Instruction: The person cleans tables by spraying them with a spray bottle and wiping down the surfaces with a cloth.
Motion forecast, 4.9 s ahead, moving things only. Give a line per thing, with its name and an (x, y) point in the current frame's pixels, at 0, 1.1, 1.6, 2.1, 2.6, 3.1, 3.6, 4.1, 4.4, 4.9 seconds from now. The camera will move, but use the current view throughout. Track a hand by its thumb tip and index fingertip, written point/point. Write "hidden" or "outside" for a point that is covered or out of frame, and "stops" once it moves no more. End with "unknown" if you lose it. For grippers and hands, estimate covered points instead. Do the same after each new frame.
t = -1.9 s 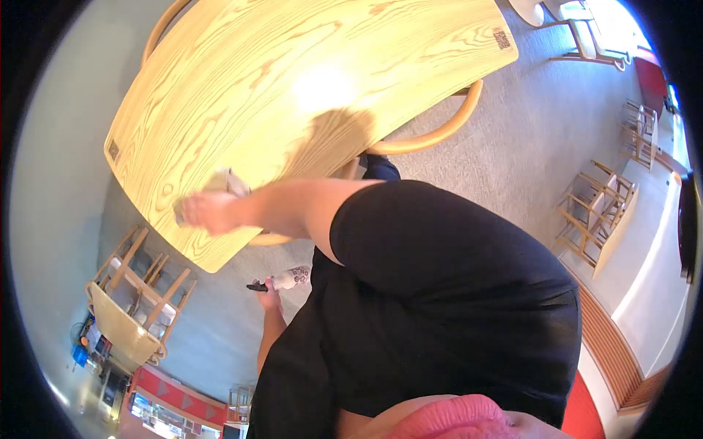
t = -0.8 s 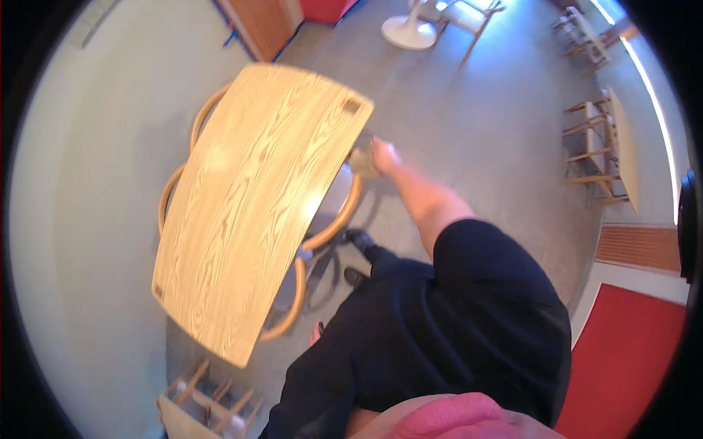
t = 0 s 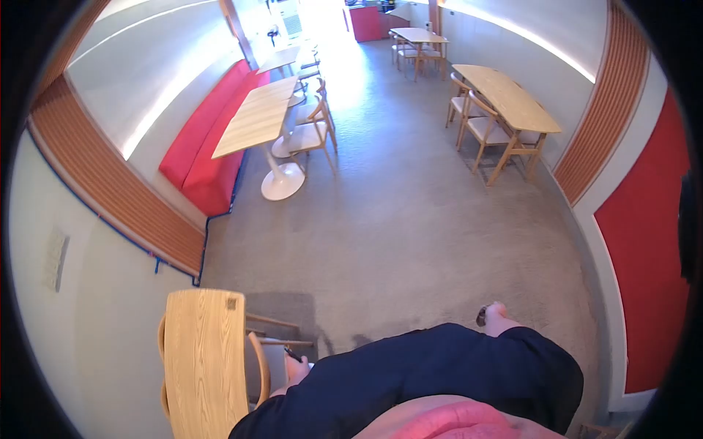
white spray bottle with black trigger: (300, 360) (422, 131) (457, 87) (483, 90) (471, 71) (465, 74) (453, 61) (440, 66) (431, 69) (441, 72)
grey-brown cloth: (483, 316) (517, 258) (528, 158) (503, 166) (521, 140) (522, 108) (503, 84) (506, 98) (487, 79) (480, 78)
left hand: (309, 351)/(292, 343) (422, 126)/(421, 119) (460, 78)/(463, 79) (497, 87)/(495, 91) (477, 63)/(476, 66) (479, 75)/(479, 78) (460, 57)/(459, 60) (444, 66)/(443, 69) (437, 69)/(436, 70) (447, 72)/(447, 71)
right hand: (494, 301)/(487, 305) (528, 252)/(527, 255) (532, 159)/(533, 162) (511, 165)/(509, 167) (531, 139)/(532, 145) (528, 104)/(530, 108) (518, 76)/(521, 81) (510, 96)/(517, 97) (486, 76)/(492, 75) (479, 79)/(484, 78)

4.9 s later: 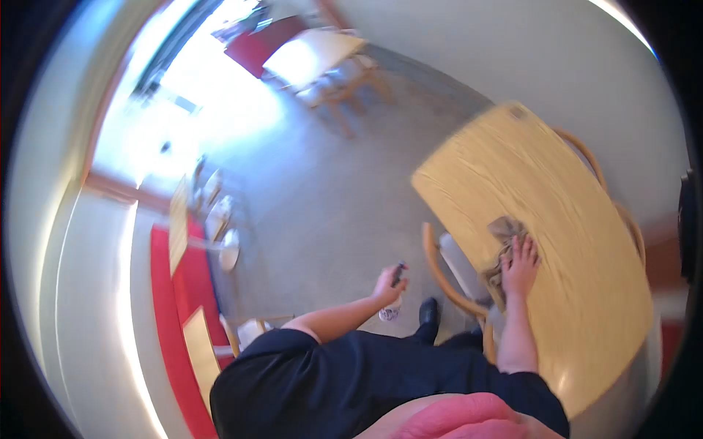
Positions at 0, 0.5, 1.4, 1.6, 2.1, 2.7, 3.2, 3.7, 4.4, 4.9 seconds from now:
white spray bottle with black trigger: (392, 299) (426, 300) (427, 299) (427, 299) (428, 298) (430, 299) (427, 302) (427, 300) (375, 270) (335, 257)
grey-brown cloth: (507, 244) (590, 339) (558, 418) (566, 370) (595, 398) (599, 228) (633, 260) (598, 383) (609, 328) (497, 123)
left hand: (407, 277)/(406, 266) (435, 286)/(427, 265) (434, 284)/(427, 267) (433, 284)/(425, 266) (434, 281)/(424, 266) (434, 281)/(422, 267) (432, 279)/(415, 268) (431, 279)/(415, 270) (381, 260)/(379, 243) (338, 251)/(332, 237)
right hand: (506, 255)/(518, 234) (583, 324)/(602, 325) (568, 413)/(576, 421) (548, 367)/(564, 364) (595, 388)/(605, 394) (585, 225)/(596, 216) (627, 257)/(636, 250) (590, 371)/(601, 373) (614, 306)/(624, 319) (485, 111)/(496, 102)

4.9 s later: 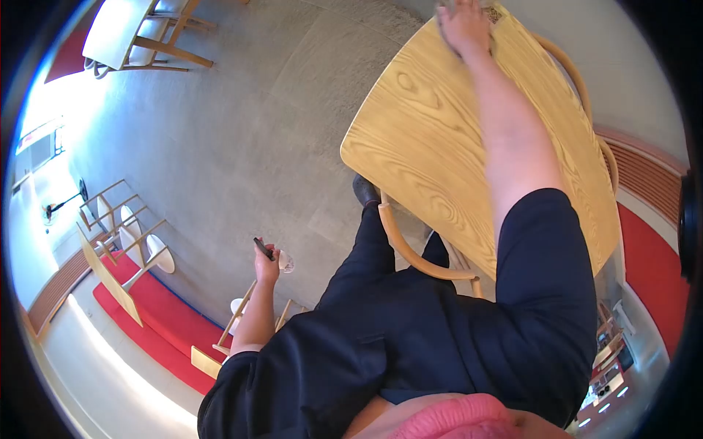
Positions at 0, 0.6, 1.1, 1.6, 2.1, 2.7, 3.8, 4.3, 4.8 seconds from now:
white spray bottle with black trigger: (279, 259) (302, 213) (288, 241) (309, 243) (357, 286) (387, 320) (327, 375) (311, 388) (297, 408)
grey-brown cloth: (464, 24) (443, 187) (560, 182) (392, 160) (558, 302) (518, 249) (429, 235) (294, 292) (225, 316)
left hand: (277, 250)/(259, 237) (300, 206)/(283, 189) (289, 232)/(274, 214) (308, 238)/(291, 218) (357, 280)/(345, 261) (390, 318)/(381, 302) (327, 373)/(316, 372) (295, 390)/(295, 387) (295, 417)/(293, 414)
right hand: (443, 5)/outside (440, 222)/(443, 193) (556, 159)/(571, 164) (378, 179)/(383, 146) (553, 304)/(564, 303) (491, 272)/(504, 254) (440, 232)/(424, 226) (326, 288)/(328, 284) (225, 321)/(222, 314)

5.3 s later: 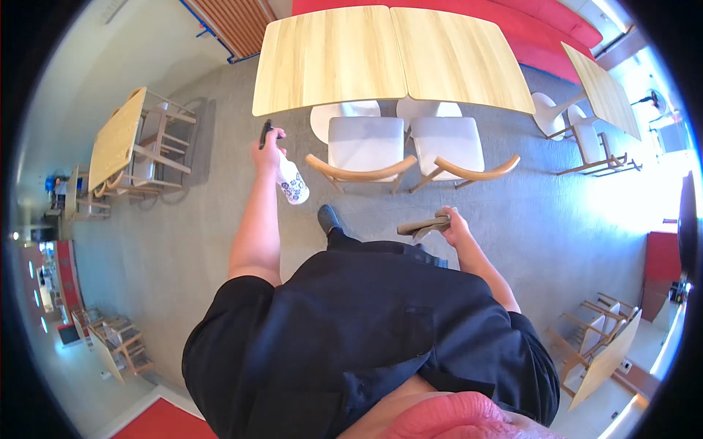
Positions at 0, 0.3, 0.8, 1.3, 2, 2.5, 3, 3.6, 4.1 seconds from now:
white spray bottle with black trigger: (287, 176) (305, 146) (298, 106) (292, 121) (230, 106) (249, 108) stops
grey-brown cloth: (425, 226) (381, 190) (389, 195) (417, 214) (355, 115) (382, 67) (328, 18) (385, 38) (287, 80)
wooden chair with white seat: (365, 149) (370, 151) (367, 153) (381, 170) (357, 126) stops
left hand: (275, 131)/(282, 133) (327, 108)/(327, 114) (295, 65)/(300, 73) (307, 86)/(309, 92) (237, 76)/(239, 81) (255, 94)/(253, 93) stops
right hand: (447, 204)/(444, 206) (391, 164)/(384, 172) (394, 162)/(390, 171) (427, 183)/(425, 194) (368, 86)/(386, 104) (374, 58)/(398, 57) (317, 20)/(319, 10) (373, 41)/(382, 31) (284, 92)/(278, 80)

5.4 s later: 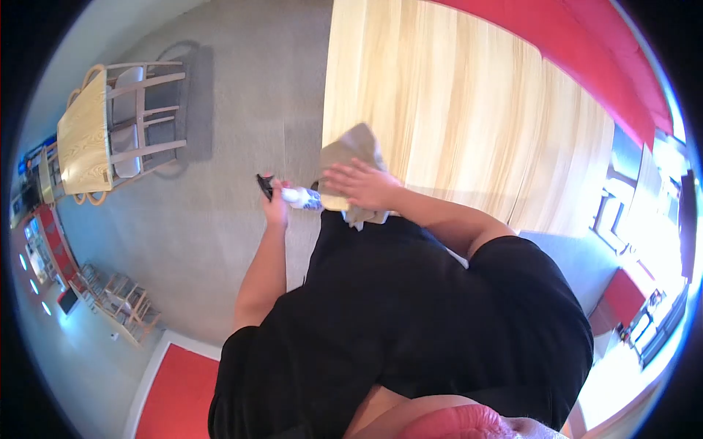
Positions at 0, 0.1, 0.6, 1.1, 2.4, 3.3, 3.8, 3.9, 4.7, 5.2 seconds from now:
white spray bottle with black trigger: (293, 196) (277, 207) (271, 238) (285, 212) (244, 241) (356, 302) (298, 286) (304, 287) (443, 325) (470, 330)
grey-brown cloth: (356, 170) (386, 177) (409, 141) (508, 77) (465, 258) (398, 305) (386, 289) (387, 286) (513, 275) (488, 288)
wooden chair with white seat: (448, 238) (448, 238) (448, 238) (448, 238) (448, 238) (427, 249) (403, 231) (402, 228) (431, 237) (431, 237)
wooden chair with white seat: (506, 234) (506, 234) (506, 234) (506, 234) (506, 234) (506, 234) (506, 234) (506, 234) (514, 237) (503, 251)
left hand: (277, 180)/(270, 173) (259, 195)/(253, 191) (271, 220)/(257, 208) (273, 199)/(261, 192) (254, 232)/(245, 211) (361, 303)/(367, 288) (304, 287)/(299, 269) (309, 290)/(307, 271) (445, 325)/(455, 314) (475, 328)/(482, 319)
right hand: (351, 198)/(329, 177) (387, 204)/(372, 179) (384, 165)/(386, 134) (509, 60)/(520, 45) (480, 271)/(479, 264) (413, 293)/(408, 289) (397, 277)/(394, 270) (399, 276)/(396, 271) (524, 269)/(520, 264) (500, 280)/(494, 276)

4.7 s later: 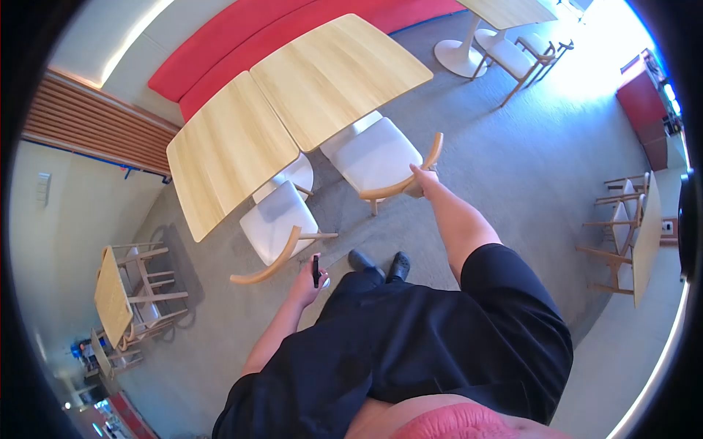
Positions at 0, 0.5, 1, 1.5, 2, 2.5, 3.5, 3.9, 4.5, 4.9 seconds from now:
white spray bottle with black trigger: (320, 277) (307, 245) (376, 149) (402, 80) (375, 117) (389, 120) (375, 115) (375, 114) (371, 116) (369, 117)
grey-brown cloth: (420, 184) (382, 216) (455, 179) (495, 123) (390, 54) (386, 65) (328, 20) (318, 97) (288, 79) (269, 86)
wooden chair with white seat: (379, 159) (356, 173) (346, 155) stops
left hand: (325, 276)/(318, 254) (314, 241)/(315, 226) (365, 113)/(370, 117) (378, 52)/(383, 57) (347, 100)/(342, 101) (355, 122)/(356, 127) (359, 116)/(356, 125) stops
right hand: (412, 164)/(417, 170) (376, 195)/(381, 201) (461, 175)/(456, 181) (496, 122)/(490, 122) (412, 67)/(398, 58) (398, 68)/(383, 72) (326, 26)/(317, 19) (327, 108)/(305, 107) (290, 90)/(276, 90) (268, 96)/(253, 96)

